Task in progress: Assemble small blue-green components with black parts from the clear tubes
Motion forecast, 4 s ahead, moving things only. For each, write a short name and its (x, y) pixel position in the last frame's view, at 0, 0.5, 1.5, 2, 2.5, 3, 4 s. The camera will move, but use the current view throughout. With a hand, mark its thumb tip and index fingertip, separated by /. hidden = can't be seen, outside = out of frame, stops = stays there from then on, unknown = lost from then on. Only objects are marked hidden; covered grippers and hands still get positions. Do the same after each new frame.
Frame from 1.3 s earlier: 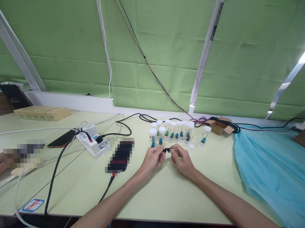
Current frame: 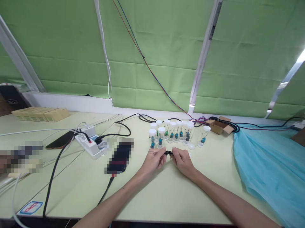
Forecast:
right hand: (173, 149)/(175, 160) (171, 151)/(168, 147) (172, 150)/(169, 149) (171, 151)/(171, 157) (174, 149)/(172, 156) (170, 152)/(169, 153) (170, 152)/(168, 149)

